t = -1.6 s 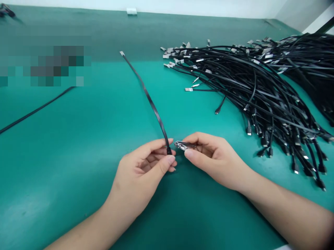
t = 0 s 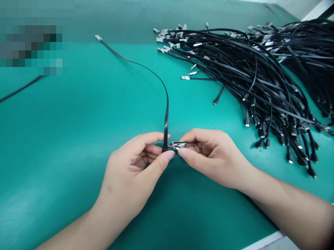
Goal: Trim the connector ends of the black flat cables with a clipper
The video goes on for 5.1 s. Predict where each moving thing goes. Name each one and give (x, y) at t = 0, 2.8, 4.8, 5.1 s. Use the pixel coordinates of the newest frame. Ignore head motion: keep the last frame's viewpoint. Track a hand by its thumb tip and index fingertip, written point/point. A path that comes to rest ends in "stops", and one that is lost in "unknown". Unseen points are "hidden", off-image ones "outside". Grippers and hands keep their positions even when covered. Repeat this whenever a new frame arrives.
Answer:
small metal nail clipper: (179, 146) (186, 117) (187, 131) (189, 134)
black flat cable: (21, 90) (21, 90) hidden (138, 89)
left hand: (171, 152)/(166, 139) (33, 141)/(27, 125) unknown
right hand: (177, 151)/(180, 156) (185, 114)/(179, 124) (185, 132)/(181, 140) (188, 125)/(178, 139)

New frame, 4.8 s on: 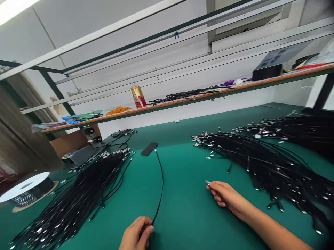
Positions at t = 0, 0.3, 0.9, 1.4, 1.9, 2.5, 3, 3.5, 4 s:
small metal nail clipper: (208, 183) (210, 185) (206, 185) (206, 189) (206, 189) (206, 190) (207, 190) (208, 182) (207, 185)
black flat cable: hidden (186, 162) (182, 152) (183, 155) (185, 158) (185, 159) (185, 160) (186, 159) (188, 159)
right hand: (206, 183)/(208, 190) (206, 179)/(206, 190) (204, 183)/(206, 191) (204, 189)/(204, 194) (204, 189)/(205, 194) (204, 190)/(207, 196) (205, 190)/(208, 197) (205, 182)/(210, 189) (206, 185)/(208, 191)

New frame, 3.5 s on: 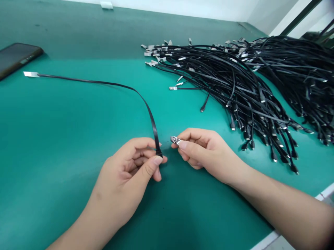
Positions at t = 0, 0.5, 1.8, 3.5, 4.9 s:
small metal nail clipper: (176, 141) (174, 146) (173, 149) (171, 154) hidden
black flat cable: (112, 84) (118, 86) (115, 85) (120, 89) hidden
left hand: (159, 156)/(160, 150) (157, 156)/(159, 155) (159, 158)/(158, 156) (160, 161)/(160, 161) unknown
right hand: (172, 144)/(179, 152) (172, 149)/(176, 157) (170, 152)/(171, 160) (170, 156)/(168, 164) unknown

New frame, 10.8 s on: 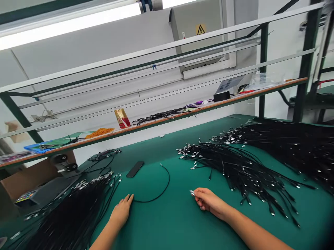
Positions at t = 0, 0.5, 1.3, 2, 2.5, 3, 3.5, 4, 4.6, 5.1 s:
small metal nail clipper: (193, 193) (194, 193) (189, 201) (190, 202) (190, 202) (190, 203) (190, 198) (187, 198) (191, 195) (194, 193)
black flat cable: (164, 191) (164, 170) (180, 167) (178, 167) (179, 168) (180, 169) (180, 168) (172, 161) (213, 148) hidden
left hand: (135, 206)/(135, 198) (168, 203)/(169, 205) (184, 204)/(184, 197) (185, 203)/(186, 197) (185, 205)/(187, 197) (185, 205)/(187, 197) (186, 204)/(187, 198) (179, 183)/(178, 188) (235, 146)/(229, 141) (125, 237)/(120, 230)
right hand: (191, 191)/(191, 195) (192, 190)/(193, 197) (188, 201)/(187, 204) (190, 203)/(186, 204) (190, 204)/(187, 205) (189, 204)/(189, 208) (189, 199)/(189, 201) (185, 198)/(188, 202) unknown

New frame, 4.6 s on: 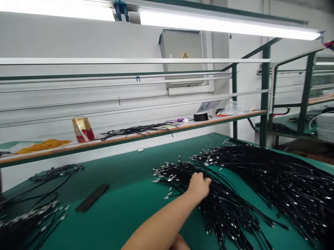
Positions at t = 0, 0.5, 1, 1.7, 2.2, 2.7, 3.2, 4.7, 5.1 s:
small metal nail clipper: outside (158, 249) (164, 240) (164, 239) (166, 241) (164, 227) (157, 246) outside outside
black flat cable: hidden hidden outside (74, 216) (120, 169) (146, 200) (150, 201) (149, 205) (149, 205)
left hand: (211, 174)/(205, 167) outside outside unknown

